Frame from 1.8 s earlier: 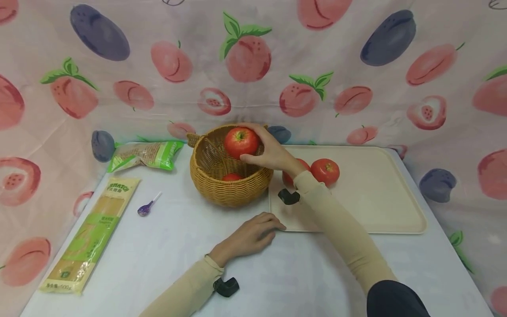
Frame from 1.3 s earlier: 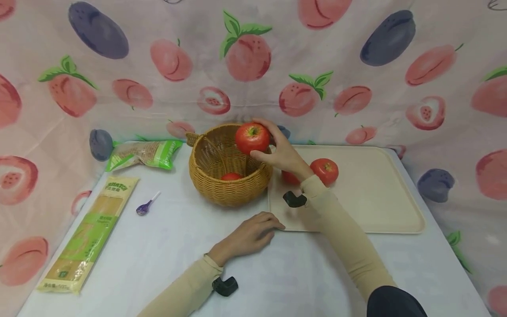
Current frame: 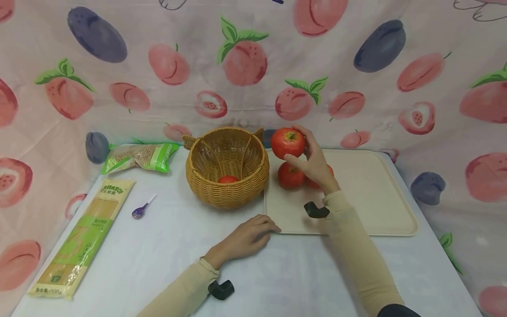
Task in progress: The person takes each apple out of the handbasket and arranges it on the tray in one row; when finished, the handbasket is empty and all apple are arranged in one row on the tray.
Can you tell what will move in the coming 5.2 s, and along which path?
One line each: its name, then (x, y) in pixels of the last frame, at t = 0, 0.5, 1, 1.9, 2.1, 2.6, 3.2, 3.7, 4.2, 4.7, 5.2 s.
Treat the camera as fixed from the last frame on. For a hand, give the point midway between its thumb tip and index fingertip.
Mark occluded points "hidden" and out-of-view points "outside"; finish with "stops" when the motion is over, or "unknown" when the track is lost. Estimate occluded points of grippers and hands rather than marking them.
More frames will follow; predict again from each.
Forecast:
red apple: (288, 144) (307, 147) (324, 153) (347, 165) (349, 167) (349, 171) (347, 175) (347, 175) stops
right hand: (290, 140) (309, 144) (325, 149) (349, 162) (351, 163) (352, 167) (351, 171) (351, 171) (345, 157) (309, 153) (272, 152)

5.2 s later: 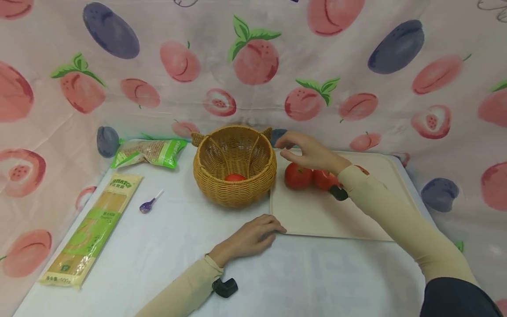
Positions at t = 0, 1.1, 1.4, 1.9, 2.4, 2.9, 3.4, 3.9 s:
right hand: (280, 152) (244, 175) (241, 176) (234, 183) (234, 186) (234, 186) (232, 181) (231, 174)

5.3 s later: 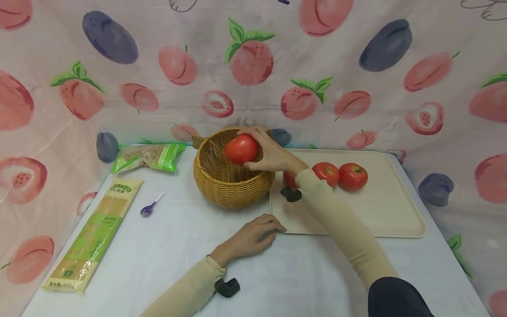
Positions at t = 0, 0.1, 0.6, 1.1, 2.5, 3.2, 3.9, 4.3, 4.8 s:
red apple: (242, 150) (244, 150) (253, 144) (262, 143) (291, 150) (305, 158) (318, 163) (324, 164) (332, 166)
right hand: (242, 149) (244, 149) (253, 143) (262, 142) (294, 148) (308, 155) (321, 160) (325, 162) (334, 164)

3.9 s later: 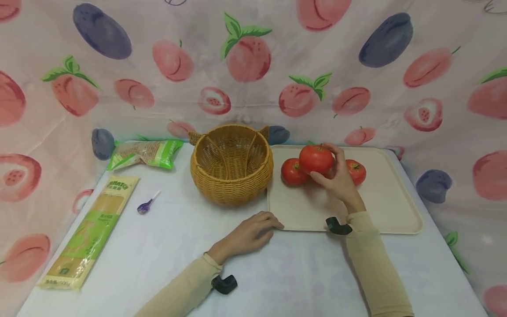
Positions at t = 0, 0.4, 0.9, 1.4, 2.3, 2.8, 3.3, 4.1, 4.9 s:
red apple: (315, 161) (321, 162) (329, 164) (336, 161) (353, 161) (358, 161) (364, 161) (374, 162) (382, 167)
right hand: (319, 158) (322, 160) (331, 162) (337, 160) (355, 158) (361, 159) (367, 156) (374, 160) (380, 164)

